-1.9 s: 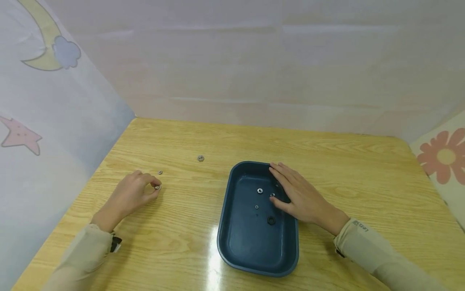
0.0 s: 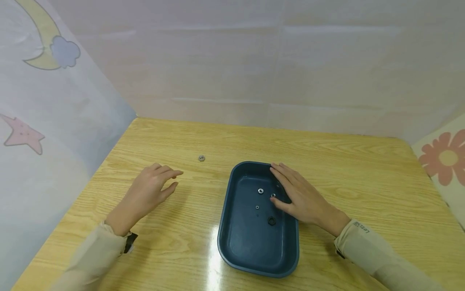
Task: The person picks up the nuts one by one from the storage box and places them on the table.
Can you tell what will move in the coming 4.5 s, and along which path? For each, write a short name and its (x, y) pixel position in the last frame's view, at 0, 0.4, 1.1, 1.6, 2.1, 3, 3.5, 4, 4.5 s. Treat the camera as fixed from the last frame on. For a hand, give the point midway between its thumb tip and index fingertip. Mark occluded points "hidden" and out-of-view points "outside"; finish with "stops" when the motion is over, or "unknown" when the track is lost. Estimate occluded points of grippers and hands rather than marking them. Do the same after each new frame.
left hand: (183, 180) (197, 178) (220, 179) (232, 183) (241, 186) (252, 183) stops

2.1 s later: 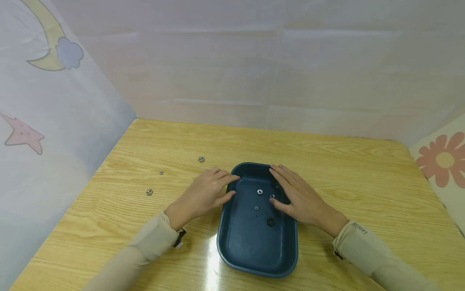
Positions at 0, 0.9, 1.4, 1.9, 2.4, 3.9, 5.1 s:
shiny silver hex nut: (260, 192) (260, 192) (260, 192) (260, 192) (260, 192) (261, 193) (300, 177)
left hand: (242, 187) (252, 183) stops

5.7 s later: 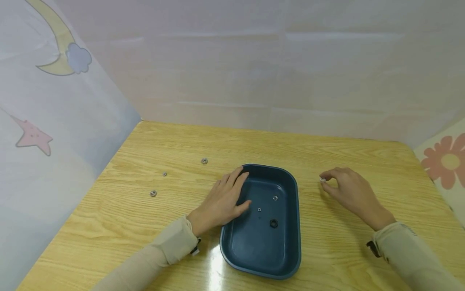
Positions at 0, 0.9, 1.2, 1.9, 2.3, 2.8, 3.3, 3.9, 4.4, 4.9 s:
shiny silver hex nut: (323, 179) (330, 187) stops
right hand: (327, 183) (334, 189) (334, 189) (321, 186) (307, 186) (283, 195) (270, 201) (263, 207) (264, 211) (265, 215)

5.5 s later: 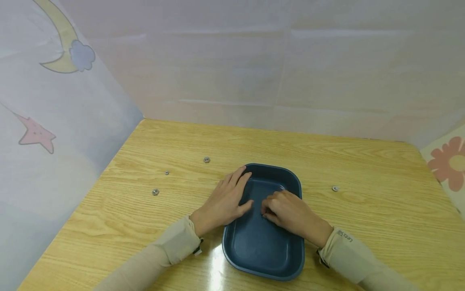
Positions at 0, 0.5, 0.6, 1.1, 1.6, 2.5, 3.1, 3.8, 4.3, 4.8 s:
tiny silver nut: (262, 213) (261, 208) (261, 208) (263, 204) (268, 198) (299, 189) (319, 192) (341, 191) (357, 191) (357, 193)
right hand: (269, 217) (267, 210) (267, 209) (269, 207) (273, 201) (306, 190) (326, 195) (347, 194) (363, 194) (363, 197)

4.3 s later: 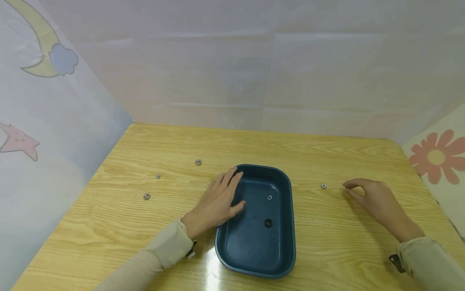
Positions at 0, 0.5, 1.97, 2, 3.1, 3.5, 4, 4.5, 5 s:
right hand: (351, 190) (350, 193) (352, 198) (352, 198) (346, 192) (330, 187) (316, 186) (297, 187) (282, 195)

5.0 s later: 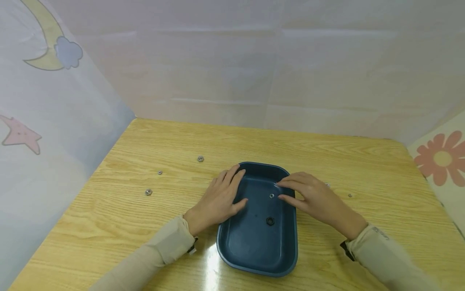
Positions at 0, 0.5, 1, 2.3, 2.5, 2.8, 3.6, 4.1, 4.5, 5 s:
small silver nut: (272, 196) (272, 196) (272, 196) (272, 195) (272, 195) (271, 194) (266, 189) (265, 186) (271, 179) (291, 171)
right hand: (285, 194) (277, 195) (276, 195) (277, 198) (277, 197) (278, 198) (270, 192) (271, 188) (277, 181) (298, 174)

